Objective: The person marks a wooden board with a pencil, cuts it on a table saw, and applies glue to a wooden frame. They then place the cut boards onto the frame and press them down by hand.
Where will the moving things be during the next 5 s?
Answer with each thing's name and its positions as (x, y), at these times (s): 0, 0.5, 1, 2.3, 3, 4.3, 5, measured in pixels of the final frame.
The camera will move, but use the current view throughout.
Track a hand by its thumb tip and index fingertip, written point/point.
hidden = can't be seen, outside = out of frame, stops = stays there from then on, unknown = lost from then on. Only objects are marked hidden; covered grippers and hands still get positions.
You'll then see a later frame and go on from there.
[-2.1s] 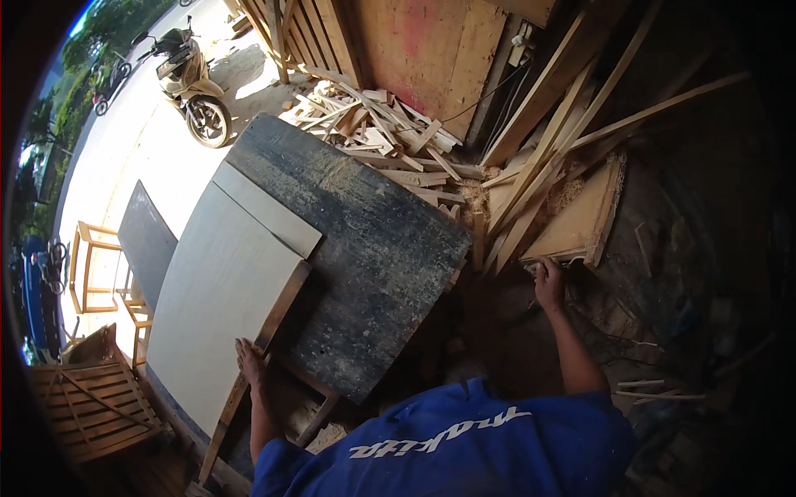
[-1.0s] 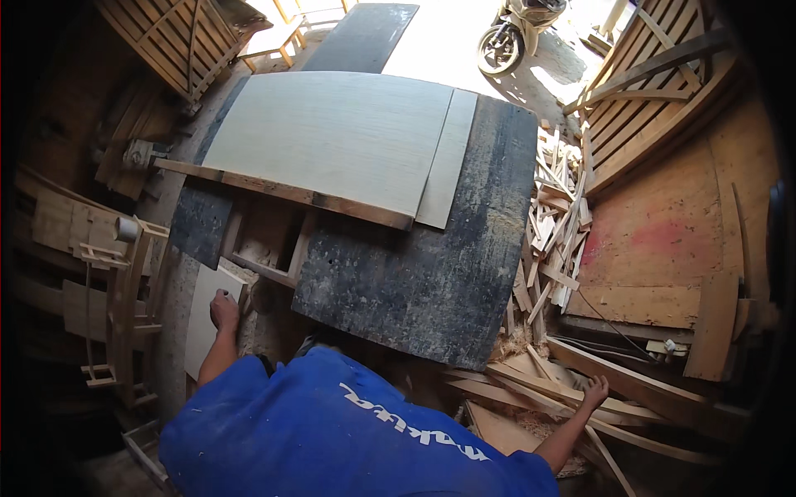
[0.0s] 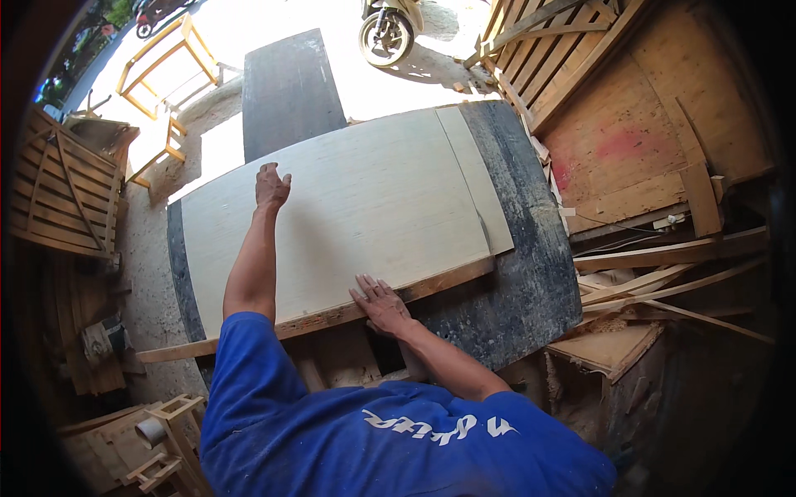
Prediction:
large pale plywood sheet: (338, 221) (347, 209) (333, 201) outside outside outside outside
left hand: (287, 175)/(274, 163) (286, 148)/(271, 147) (194, 176)/(158, 195) unknown
right hand: (364, 319)/(352, 287) (368, 312)/(352, 291) (368, 305)/(368, 294) (402, 449)/(362, 476) outside outside outside

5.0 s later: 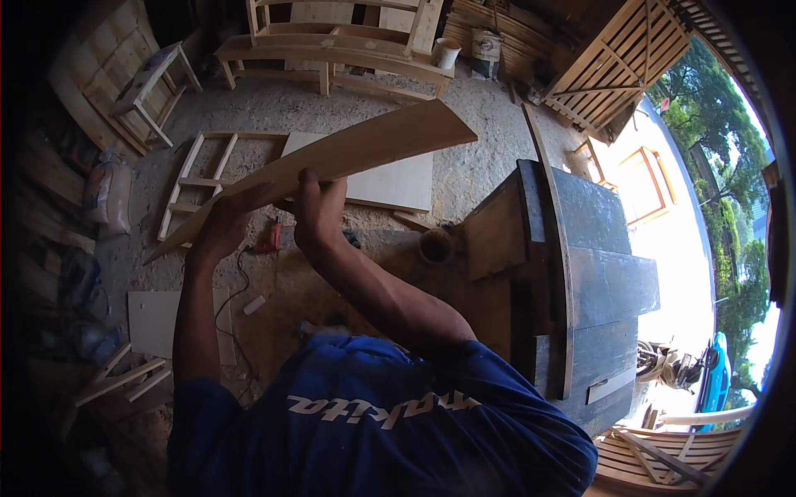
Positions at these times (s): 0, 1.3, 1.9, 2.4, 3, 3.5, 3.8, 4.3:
large pale plywood sheet: (326, 162) (371, 183) (289, 59) (222, 65) (192, 130) (200, 157) (208, 149) (238, 158)
left hand: (246, 208)/(269, 182) (264, 352)/(258, 349) (190, 152)/(179, 155) (191, 125)/(189, 127) (168, 157)/(178, 159) (172, 186)/(176, 190) (179, 178)/(183, 183) (210, 183)/(214, 187)
right hand: (307, 170)/(313, 159) (438, 169)/(436, 156) outside outside (290, 140)/(301, 141) (267, 154)/(270, 159) (263, 157)/(267, 161) (275, 176)/(279, 174)

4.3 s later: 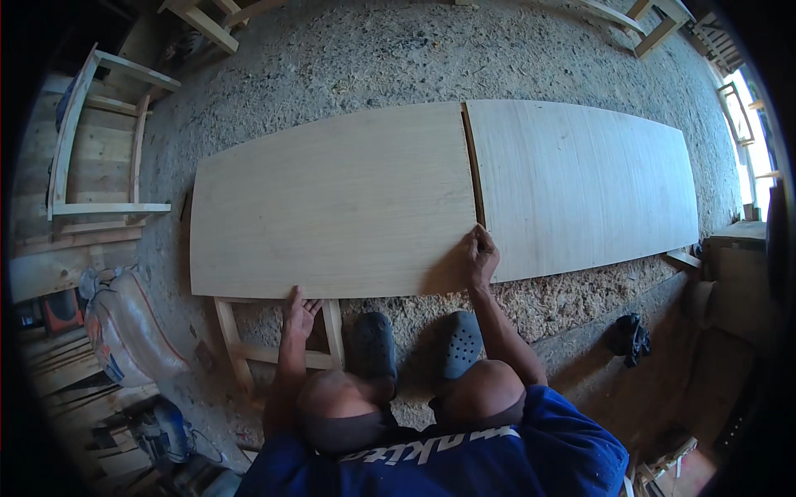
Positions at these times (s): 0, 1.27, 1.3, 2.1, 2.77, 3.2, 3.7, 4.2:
large pale plywood sheet: (336, 205) (364, 213) (357, 212) (349, 219) (360, 199) (351, 192) (348, 200) (389, 200)
left hand: (295, 287)/(304, 283) (316, 288)/(322, 304) (315, 288)/(321, 303) (345, 298)/(335, 274) (350, 281)/(346, 274) (354, 281)/(349, 276) (382, 279)/(382, 269) (394, 284)/(396, 272)
right hand: (472, 235)/(477, 225) (482, 289)/(488, 256) (482, 289)/(488, 256) (496, 282)/(493, 266) (501, 278)/(499, 263) (497, 276)/(495, 259) unknown

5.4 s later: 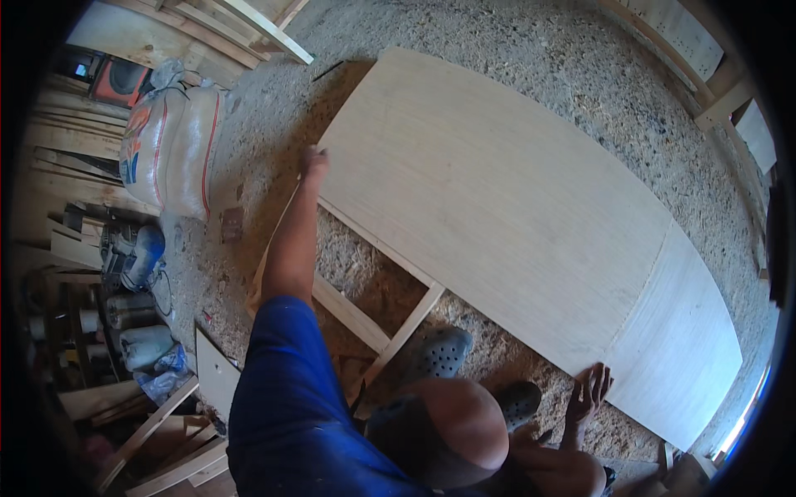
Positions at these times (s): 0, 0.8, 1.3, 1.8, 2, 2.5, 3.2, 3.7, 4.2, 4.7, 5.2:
large pale plywood sheet: (491, 205) (505, 206) (543, 210) (611, 275) (670, 345) (685, 381) stops
white plastic glue bottle: hidden hidden hidden hidden hidden hidden outside outside (647, 463) (340, 151) (315, 159)
left hand: (330, 148)/(319, 145) (334, 153)/(327, 161) (268, 112)/(260, 129) (496, 220)/(487, 225) (595, 354)/(598, 329) (487, 320)/(507, 295) (490, 312)/(506, 304) (438, 287)/(439, 263) (327, 260)/(302, 263) (344, 266)/(311, 265) (342, 266)/(312, 265)
right hand: (584, 382)/(592, 370) (588, 396)/(602, 380) (568, 378)/(553, 364) (622, 442)/(638, 442) (649, 443)/(656, 439) (563, 440)/(569, 435) (479, 493)/(480, 494) (516, 483)/(510, 478) (653, 447)/(669, 438) (391, 162)/(405, 141) (331, 169)/(343, 157)

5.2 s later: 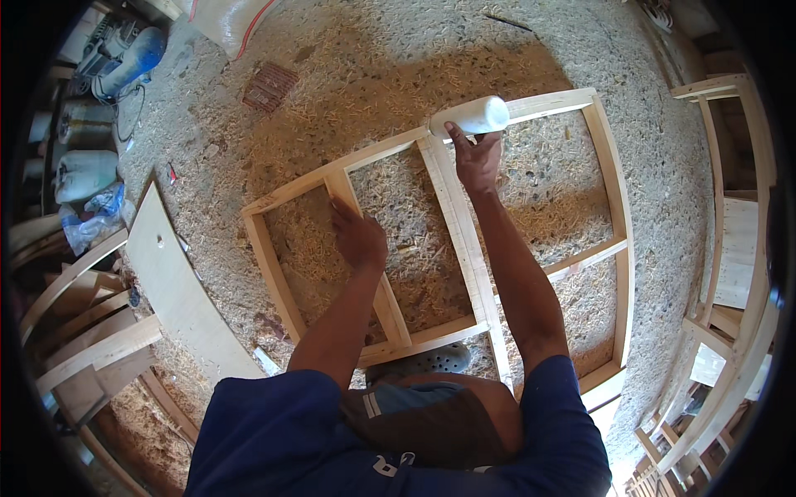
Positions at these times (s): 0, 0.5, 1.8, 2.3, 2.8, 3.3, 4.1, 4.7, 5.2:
white plastic glue bottle: (470, 119) (580, 107) (660, 270) (644, 362) (634, 387) (597, 413) (519, 443) (519, 434) (524, 365)
left hand: (366, 216)/(332, 198) (364, 219)/(330, 200) (354, 207)/(322, 188) (338, 193)/(308, 175) (328, 180)/(294, 164) (332, 182)/(304, 161) (350, 197)/(308, 180) stops
right hand: (453, 123)/(471, 116) (559, 101)/(579, 105) (647, 254)/(655, 261) (638, 347)/(641, 354) (628, 376)/(632, 387) (588, 398)/(595, 405) (511, 433)/(518, 440) (514, 430)/(517, 432) (511, 360)/(515, 356)

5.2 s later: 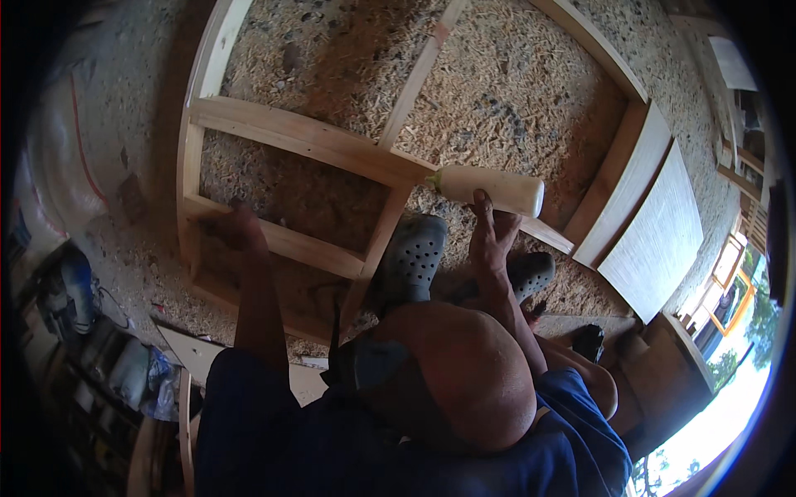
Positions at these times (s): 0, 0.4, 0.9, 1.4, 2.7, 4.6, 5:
white plastic glue bottle: (489, 190) (466, 134) (515, 36) outside (355, 103) (614, 213) (580, 335)
left hand: (232, 199)/(195, 220) (237, 199)/(199, 221) (237, 201)/(200, 223) (240, 203)/(206, 223) (241, 199)/(202, 222) (253, 212)/(239, 218) (238, 167)/(233, 167)
right hand: (480, 193)/(487, 183) (452, 135)/(463, 123) (510, 30)/(524, 26) outside (343, 120)/(348, 100) (627, 212)/(601, 206) (573, 346)/(588, 335)

